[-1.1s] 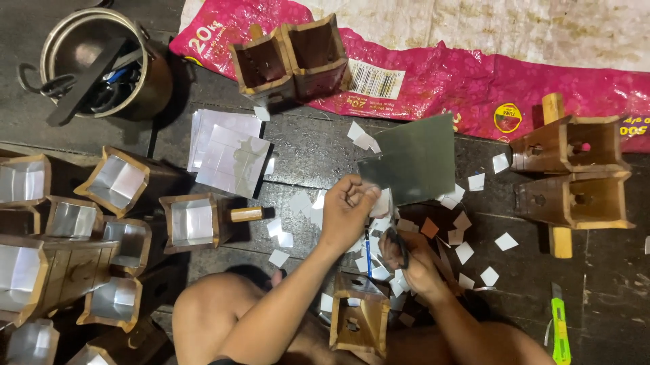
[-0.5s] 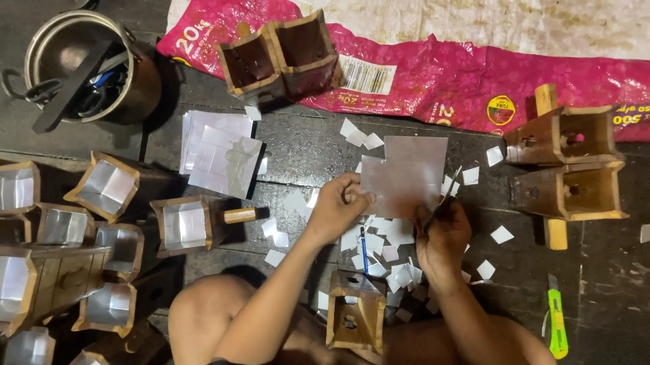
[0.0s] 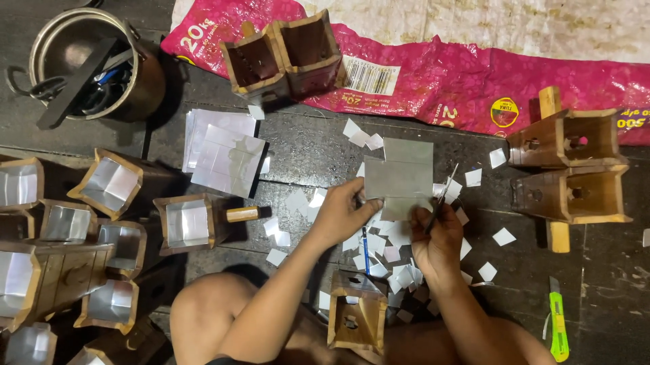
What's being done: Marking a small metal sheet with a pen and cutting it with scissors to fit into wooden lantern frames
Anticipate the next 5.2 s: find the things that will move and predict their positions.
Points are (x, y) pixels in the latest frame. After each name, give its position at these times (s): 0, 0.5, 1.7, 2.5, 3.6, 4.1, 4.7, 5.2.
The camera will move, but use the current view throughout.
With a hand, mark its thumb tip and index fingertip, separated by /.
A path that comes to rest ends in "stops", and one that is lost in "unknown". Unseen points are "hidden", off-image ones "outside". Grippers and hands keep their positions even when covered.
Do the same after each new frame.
thin silver metal sheet: (400, 176) (397, 182) (344, 146) (369, 159) (374, 161) (376, 163) (377, 163) (389, 157)
black-handled scissors: (440, 204) (442, 203) (385, 238) (395, 230) stops
left hand: (376, 206)/(374, 198) (375, 203)/(369, 211) (348, 174)/(343, 174) (367, 191)/(365, 177) (365, 193)/(364, 181) (371, 196)/(370, 183) (368, 197)/(366, 190) (387, 199)/(379, 183)
right hand: (418, 211)/(432, 205) (422, 212)/(435, 208) (374, 257)/(374, 252) (390, 240)/(383, 247) (388, 240)/(394, 256) (390, 238)/(391, 253) (390, 241)/(393, 255) (392, 234)/(393, 252)

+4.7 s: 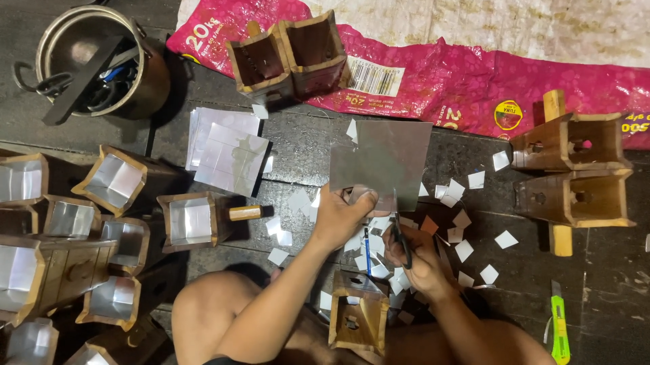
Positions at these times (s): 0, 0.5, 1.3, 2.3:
thin silver metal sheet: (381, 164) (394, 158) (380, 155) (403, 163)
left hand: (372, 198)/(370, 191) (391, 201)/(383, 185) (356, 188)/(315, 145) (372, 192)/(369, 189)

